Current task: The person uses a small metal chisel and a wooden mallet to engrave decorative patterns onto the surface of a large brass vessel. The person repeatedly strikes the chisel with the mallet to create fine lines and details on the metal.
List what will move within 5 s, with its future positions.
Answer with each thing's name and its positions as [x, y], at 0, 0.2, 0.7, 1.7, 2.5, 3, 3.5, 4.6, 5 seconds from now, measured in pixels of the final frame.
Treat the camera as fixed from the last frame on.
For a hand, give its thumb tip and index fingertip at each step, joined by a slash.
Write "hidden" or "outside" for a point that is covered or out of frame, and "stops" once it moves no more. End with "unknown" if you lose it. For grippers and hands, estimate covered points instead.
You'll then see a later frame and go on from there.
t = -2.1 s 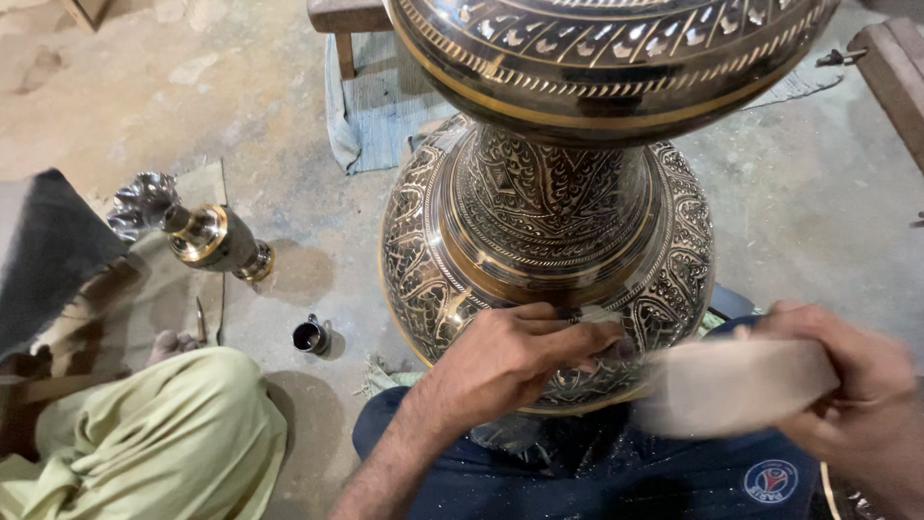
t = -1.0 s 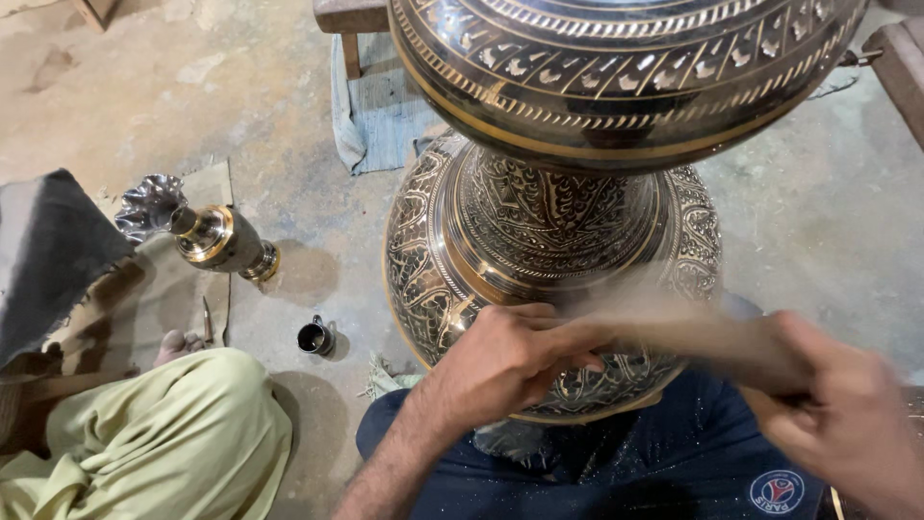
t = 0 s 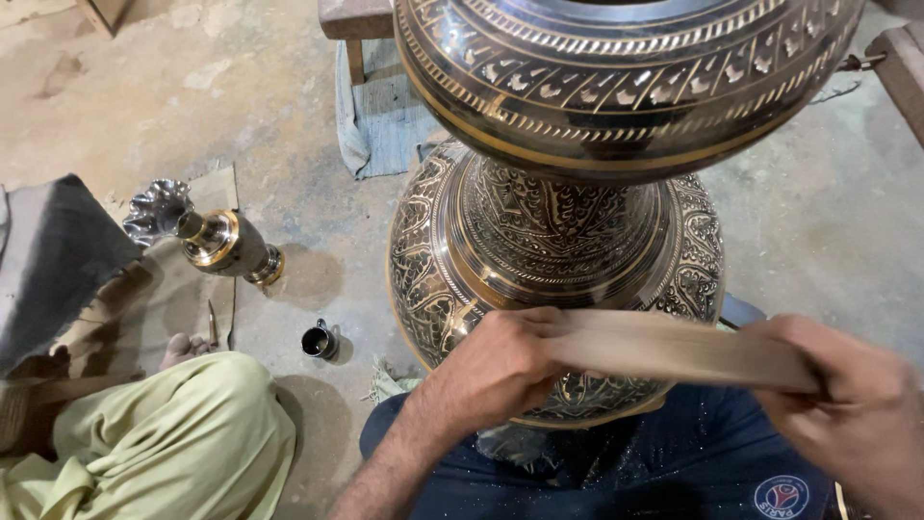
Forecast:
wooden mallet stick: [686, 351] [686, 339] [785, 314] [673, 315] [626, 321] [683, 303] [754, 306] [641, 334] [679, 305]
small metal chisel: [595, 327] [584, 321] [556, 305] [596, 326] [599, 328] [600, 329] [610, 323] [620, 327] [623, 329]
left hand: [567, 367]/[579, 360] [583, 355]/[604, 358] [554, 334]/[553, 291] [575, 349]/[582, 318] [554, 350]/[580, 339] [568, 344]/[588, 318] [583, 344]/[617, 294] [570, 357]/[596, 346] [576, 340]/[614, 316]
right hand: [759, 370]/[746, 344] [776, 372]/[759, 334] [774, 364]/[791, 349] [735, 392]/[740, 304] [738, 360]/[718, 294] [750, 362]/[751, 287] [716, 397]/[741, 356] [707, 381]/[717, 350] [722, 383]/[733, 345]

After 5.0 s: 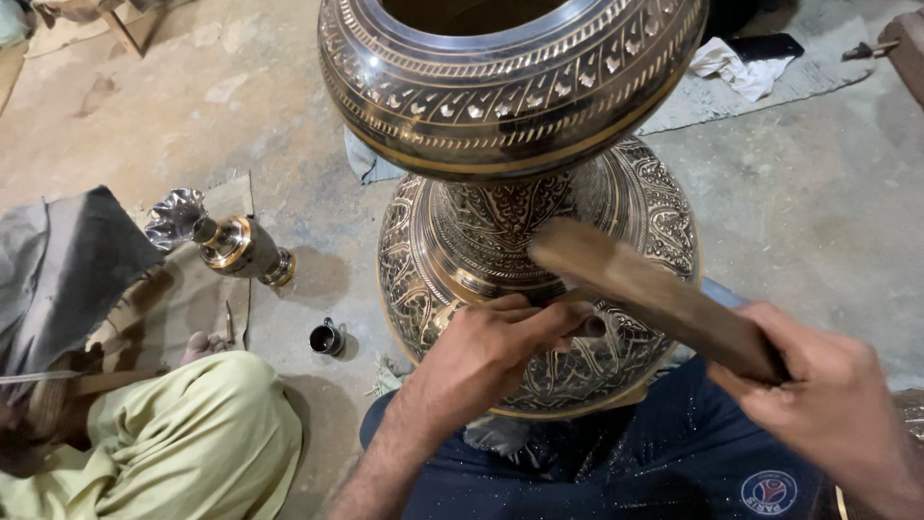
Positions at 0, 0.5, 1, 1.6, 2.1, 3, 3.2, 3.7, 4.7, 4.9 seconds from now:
wooden mallet stick: [661, 300] [590, 423] [721, 382] [638, 324] [492, 354] [504, 341] [529, 329] [492, 351] [502, 358] [503, 337]
small metal chisel: [591, 326] [417, 312] [424, 345] [516, 387] [511, 396] [512, 389] [514, 387] [514, 395] [503, 405] [509, 388]
left hand: [546, 339]/[580, 314] [443, 334]/[427, 295] [452, 362]/[427, 332] [533, 343]/[525, 325] [521, 350]/[518, 348] [522, 356]/[521, 353] [529, 360]/[525, 354] [520, 356]/[518, 346] [521, 366]/[516, 348] [521, 358]/[527, 352]
right hand: [705, 377]/[716, 339] [650, 511]/[638, 489] [695, 471]/[695, 446] [772, 336]/[743, 276] [659, 303]/[630, 270] [655, 300]/[648, 266] [648, 290]/[634, 259] [655, 301]/[630, 258] [657, 304]/[649, 276] [673, 312]/[665, 281]

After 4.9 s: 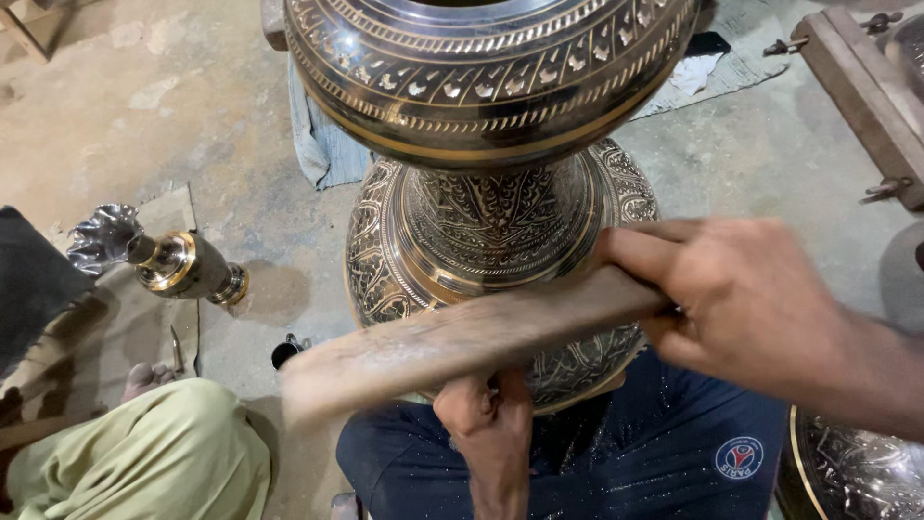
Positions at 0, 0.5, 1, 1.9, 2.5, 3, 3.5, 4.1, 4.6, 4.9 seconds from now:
wooden mallet stick: [484, 335] [502, 342] [528, 342] [453, 373] [497, 371] [494, 375] [480, 384] [461, 409] [468, 428] [470, 427]
small metal chisel: [492, 386] [488, 399] [489, 405] [490, 417] [487, 407] hidden hidden hidden [484, 373] [488, 370]
left hand: [502, 355]/[507, 349] [506, 360]/[510, 350] [502, 351]/[497, 324] [508, 371]/[503, 361] [500, 368]/[489, 345] [502, 378]/[506, 376] [509, 378]/[511, 366] [528, 381]/[508, 354] [519, 377]/[508, 358] [534, 388]/[498, 354]
right hand: [645, 300]/[636, 271] [642, 289]/[633, 261] [657, 280]/[644, 253] [641, 386]/[613, 313] [654, 352]/[633, 310] [652, 326]/[630, 289] [666, 331]/[637, 295] [638, 380]/[621, 339] [657, 354]/[638, 320] [635, 363]/[613, 320]

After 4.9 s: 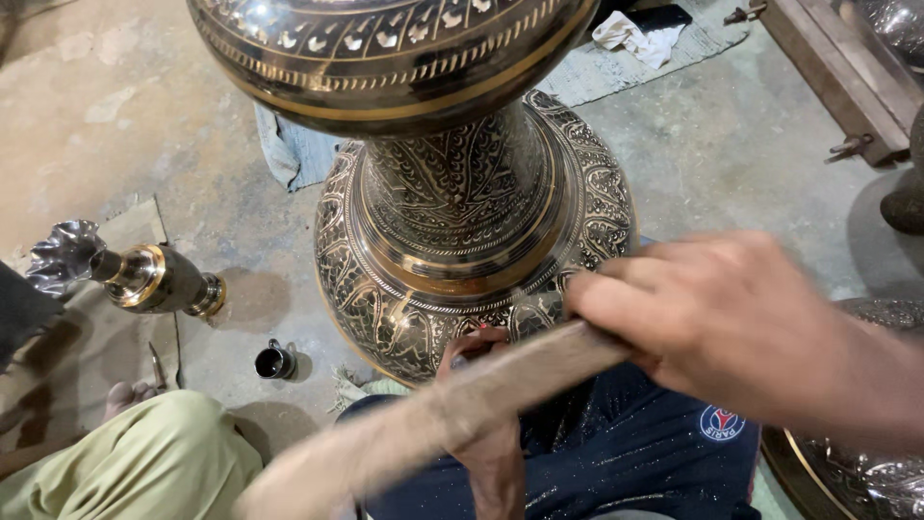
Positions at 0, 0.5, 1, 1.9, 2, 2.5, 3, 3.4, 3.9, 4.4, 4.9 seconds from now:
wooden mallet stick: [448, 413] [477, 397] [497, 335] [474, 396] [482, 398] [515, 367] [522, 370] [527, 353] [507, 359] [760, 271] [708, 198]
small metal chisel: [468, 355] [470, 352] [474, 393] [472, 403] [472, 404] [472, 409] [468, 409] [466, 410] [443, 381] [410, 342] [489, 331]
large engraved brass vase: [455, 162] [458, 161] [458, 157] [455, 154] [454, 153] [454, 149] [459, 153] [458, 153] [455, 151] [451, 172] [441, 198]
left hand: [516, 370]/[476, 339] [508, 363]/[488, 343] [479, 351]/[443, 334] [498, 366]/[490, 339] [498, 367]/[489, 341] [489, 357]/[493, 343] [495, 364]/[512, 339] [490, 373]/[483, 359] [498, 361]/[493, 356] [444, 344]/[421, 320] [490, 342]/[478, 318]
right hand: [608, 332]/[584, 292] [600, 325]/[573, 290] [640, 303]/[622, 267] [650, 354]/[642, 326] [644, 368]/[630, 333] [653, 344]/[636, 317] [637, 320]/[625, 295] [666, 314]/[665, 294] [646, 309]/[640, 287] [690, 327]/[706, 312] [728, 308]/[715, 257]

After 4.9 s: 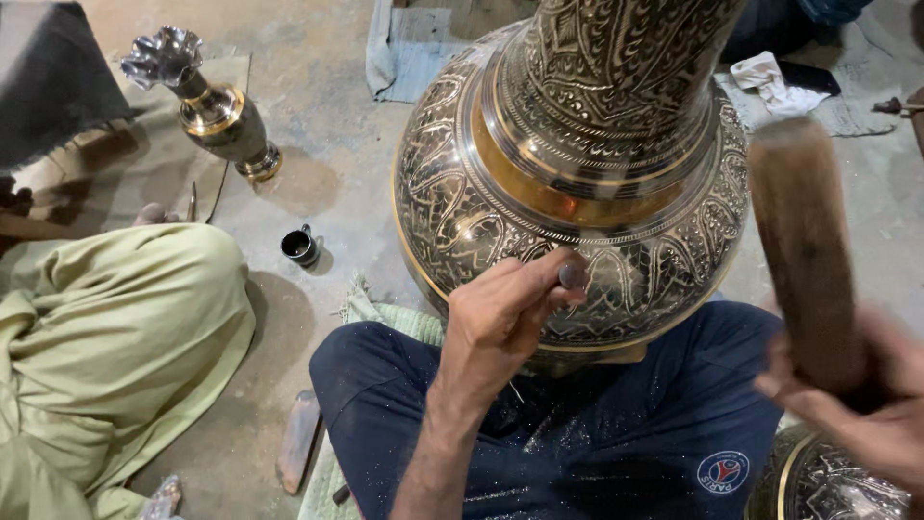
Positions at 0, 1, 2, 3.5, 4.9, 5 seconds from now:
wooden mallet stick: [808, 267] [648, 281] [592, 312] [577, 331] [551, 341] [515, 367]
left hand: [562, 289]/[570, 256] [545, 308]/[562, 292] [544, 309]/[549, 280] [562, 323]/[549, 292] [579, 328]/[558, 302] [548, 336]/[552, 301]
right hand: [779, 382]/[787, 328] [761, 343]/[755, 270] [738, 346]/[732, 289] [724, 338]/[640, 292] [776, 339]/[664, 277] [767, 348]/[673, 276]

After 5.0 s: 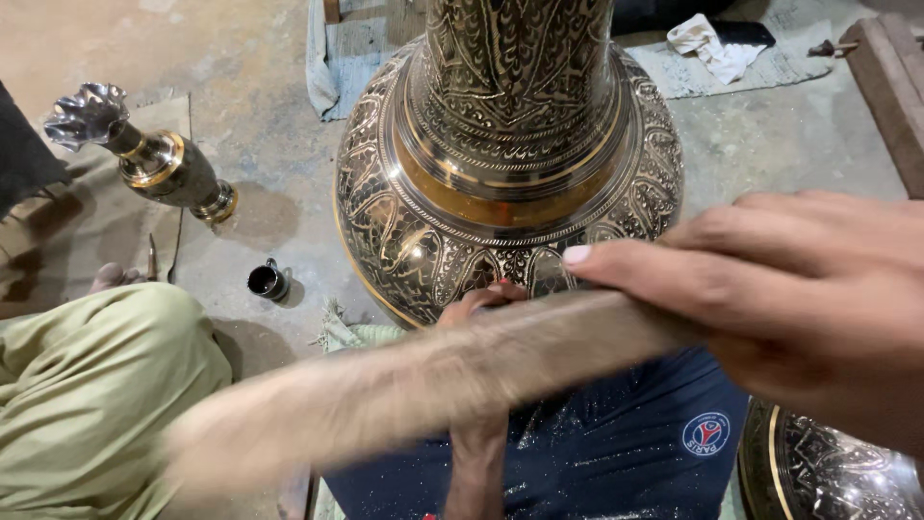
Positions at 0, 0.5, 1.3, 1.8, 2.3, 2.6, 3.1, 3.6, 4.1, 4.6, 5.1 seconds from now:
wooden mallet stick: [448, 378] [528, 318] [536, 366] [541, 340] [543, 318] [530, 346] [531, 390] [529, 380] [512, 400] [687, 257] [766, 305]
small metal chisel: hidden hidden [510, 315] hidden hidden hidden [494, 339] [499, 338] [491, 332] [400, 296] [533, 243]
large engraved brass vase: [513, 127] [516, 127] [515, 127] [517, 124] [517, 125] [512, 121] [514, 125] [516, 126] [515, 122] [536, 116] [532, 101]
left hand: [499, 336]/[498, 300] [494, 335]/[503, 316] [522, 350]/[524, 333] [527, 337]/[521, 308] [491, 334]/[494, 301] [514, 340]/[501, 317] [508, 322]/[507, 298] [520, 335]/[509, 305] [507, 330]/[506, 308] [439, 298]/[415, 279] [577, 249]/[555, 219]
right hand: [695, 319]/[585, 262] [678, 336]/[660, 273] [687, 341]/[673, 301] [682, 315]/[669, 276] [683, 310]/[672, 279] [670, 324]/[663, 280] [679, 320]/[664, 274] [678, 314]/[668, 279] [631, 315]/[624, 280] [732, 311]/[736, 280] [712, 358]/[724, 352]

